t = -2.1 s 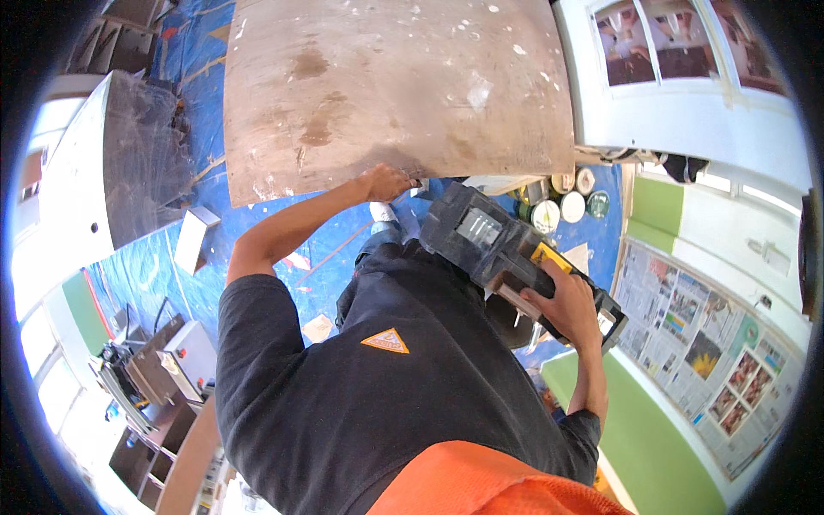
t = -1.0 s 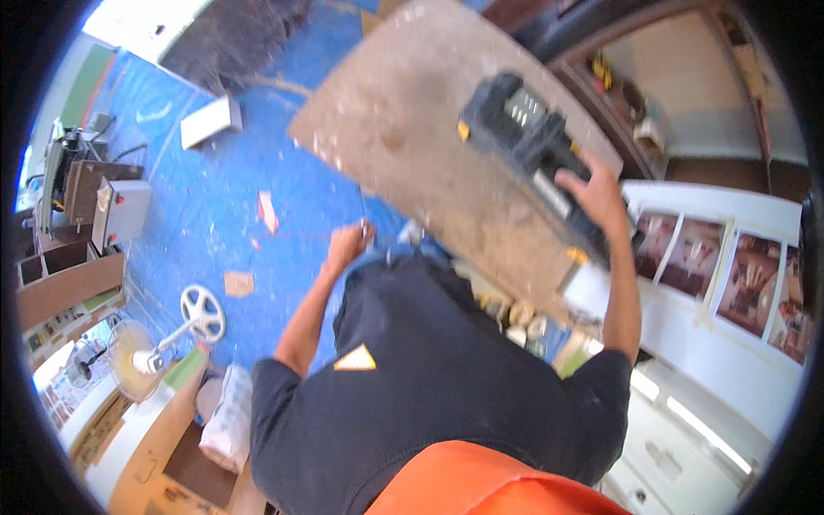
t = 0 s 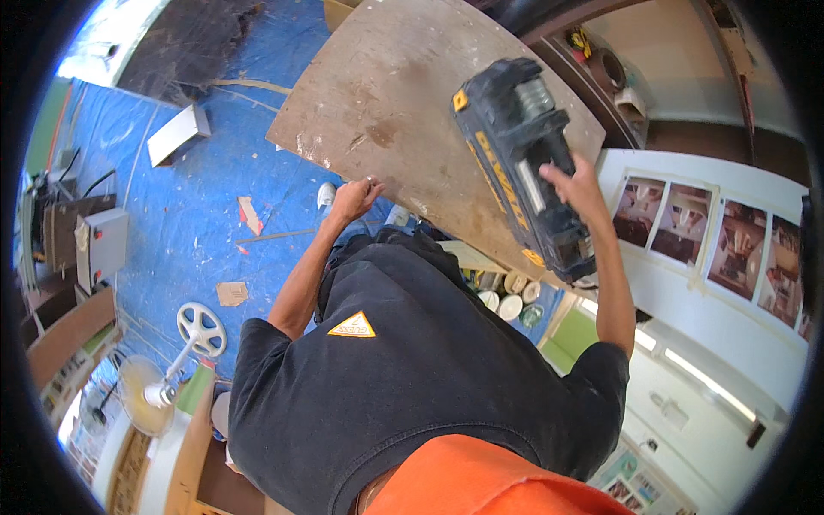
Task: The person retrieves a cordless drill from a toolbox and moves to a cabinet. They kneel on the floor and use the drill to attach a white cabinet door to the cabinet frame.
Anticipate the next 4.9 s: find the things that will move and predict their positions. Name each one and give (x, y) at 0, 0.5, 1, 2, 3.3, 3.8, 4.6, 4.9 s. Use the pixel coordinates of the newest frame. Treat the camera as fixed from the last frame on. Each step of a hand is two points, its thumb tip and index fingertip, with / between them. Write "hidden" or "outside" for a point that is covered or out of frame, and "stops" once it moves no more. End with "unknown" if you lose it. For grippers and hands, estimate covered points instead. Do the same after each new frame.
black and yellow DeWalt toolbox: (528, 167) (484, 122) (477, 90) (451, 99) (449, 117) (449, 119) (457, 100) (463, 99)
left hand: (382, 192)/(374, 192) (310, 168)/(308, 172) (335, 166)/(332, 169) (397, 157)/(397, 162) (391, 145)/(387, 160) (387, 146)/(386, 154) (421, 114)/(420, 111) (427, 119)/(427, 115)
right hand: (544, 172)/(550, 166) (529, 95)/(539, 106) (520, 128)/(518, 139) (492, 172)/(482, 162) (495, 166)/(495, 168) (496, 169)/(488, 171) (397, 153)/(389, 155) (395, 152)/(391, 162)

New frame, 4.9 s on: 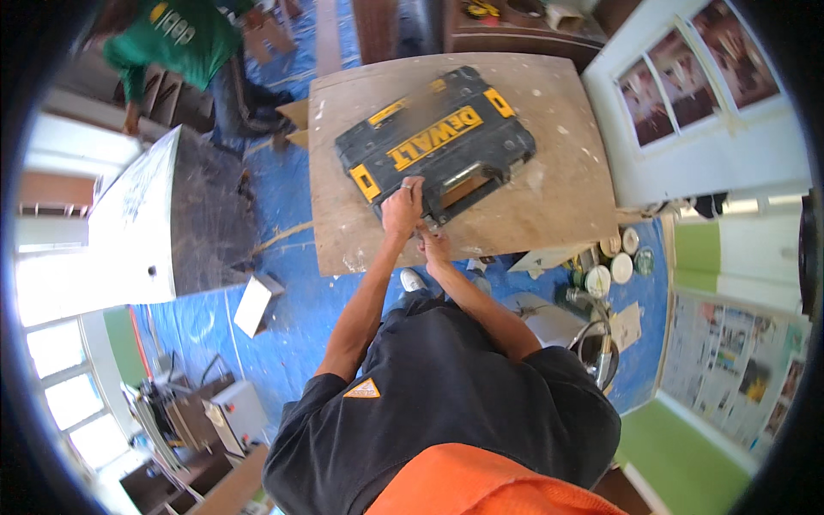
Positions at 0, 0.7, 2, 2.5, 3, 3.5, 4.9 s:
black and yellow DeWalt toolbox: (435, 144) (433, 145) (434, 159) (423, 159) (425, 159) (419, 159) (432, 141)
yellow cordless drill: hidden hidden hidden (482, 132) (475, 122) (480, 112) (378, 271)
left hand: (419, 184)/(418, 180) (457, 207)/(455, 203) (457, 202)/(447, 184) (411, 94)/(397, 78) (412, 81)/(400, 65) (403, 67)/(390, 53) (290, 292)/(298, 291)
right hand: (421, 223)/(427, 231) (427, 232)/(423, 230) (521, 188)/(519, 186) (492, 122)/(496, 115) (465, 126)/(474, 104) (471, 114)/(481, 94) (369, 287)/(368, 260)

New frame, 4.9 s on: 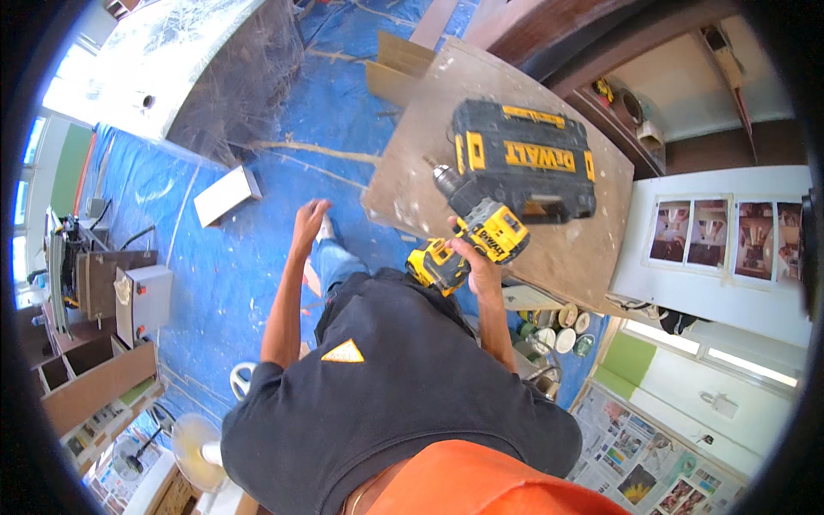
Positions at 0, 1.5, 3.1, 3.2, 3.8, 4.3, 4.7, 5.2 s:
yellow cordless drill: (474, 234) outside outside outside outside outside outside outside
left hand: (325, 202)/(329, 206) outside outside outside outside outside outside outside
right hand: (457, 244)/(466, 220) outside outside outside outside outside outside outside

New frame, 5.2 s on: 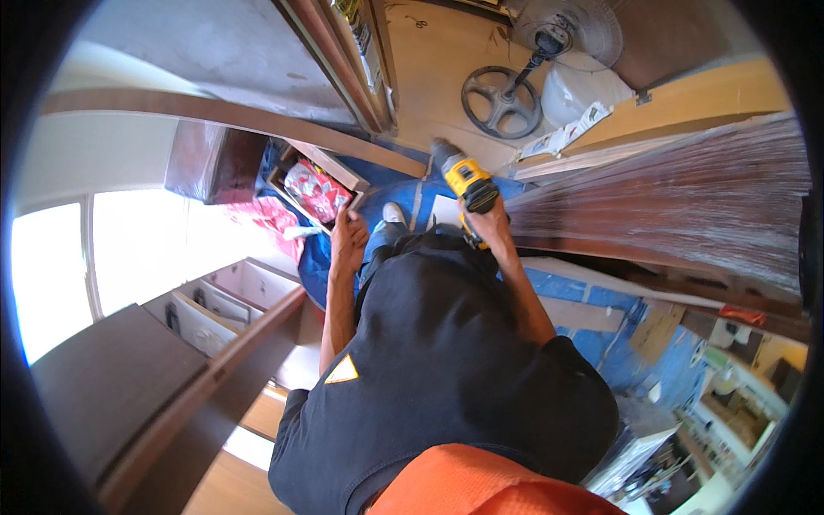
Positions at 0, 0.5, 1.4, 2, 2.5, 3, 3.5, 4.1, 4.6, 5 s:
yellow cordless drill: (469, 187) (481, 98) outside outside outside outside (447, 0) (466, 12) stops
left hand: (339, 208)/(351, 218) (340, 118)/(349, 133) outside/(420, 5) outside outside (390, 23)/(386, 31) (416, 37)/(412, 40) (425, 36)/(425, 35) (432, 35)/(433, 36) (433, 38)/(435, 38)
right hand: (456, 201)/(464, 186) (467, 132)/(480, 124) (478, 18)/(482, 12) outside outside (452, 18)/(458, 18) (456, 22)/(462, 22) (462, 42)/(466, 43) (463, 54)/(466, 55) (463, 13)/(464, 15)

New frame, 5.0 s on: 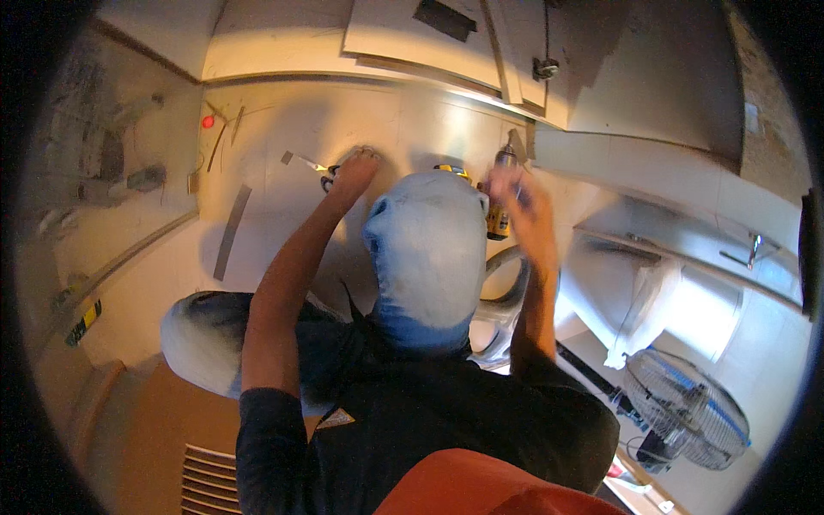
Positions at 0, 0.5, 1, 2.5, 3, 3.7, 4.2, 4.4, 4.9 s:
long brown edging strip: (502, 51) (515, 41) (555, 82) (566, 75) stops
small orange-brown bottle: outside outside outside outside outside (581, 29) stops
left hand: (370, 168)/(372, 163) (364, 180)/(364, 174) (368, 182)/(371, 175) (372, 180)/(374, 172) (372, 185)/(371, 171) (366, 180)/(368, 166) (353, 73)/(357, 58) (336, 42)/(328, 30) (352, 26)/(343, 35)
right hand: (497, 188)/(493, 183) (519, 66)/(533, 61) (554, 110)/(563, 107) (548, 139)/(559, 132) outside (583, 30)/(585, 35) (573, 21)/(575, 27) (574, 22)/(576, 29) (538, 73)/(541, 81)

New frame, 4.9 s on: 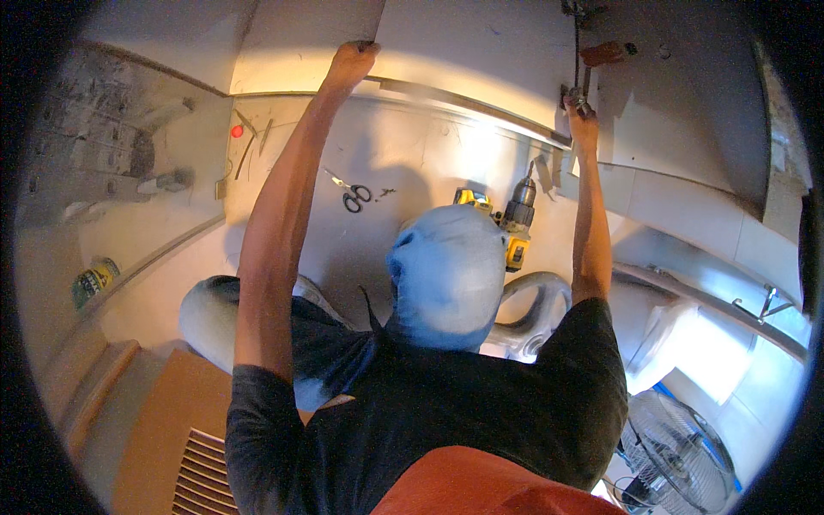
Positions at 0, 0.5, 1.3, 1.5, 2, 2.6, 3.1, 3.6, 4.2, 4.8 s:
white cabinet door with hinges: (476, 54) (489, 66) (485, 61) (479, 77) (404, 119) (297, 213) (273, 240) (283, 167) (294, 181) (288, 192)
left hand: (378, 46)/(370, 54) (401, 46)/(387, 71) (407, 72)/(372, 64) (391, 99)/(369, 80) (279, 217)/(289, 181) (145, 334)/(148, 245) (172, 328)/(143, 258) (171, 194)/(174, 166) (179, 238)/(188, 228) (166, 240)/(174, 229)
right hand: (567, 99)/(570, 107) (587, 101)/(591, 100) (583, 111)/(587, 122) (584, 114)/(586, 123) (556, 106)/(560, 109) (496, 157)/(492, 162) (410, 229)/(395, 215) (383, 248)/(378, 229) (407, 266)/(406, 243) (418, 201)/(421, 182)

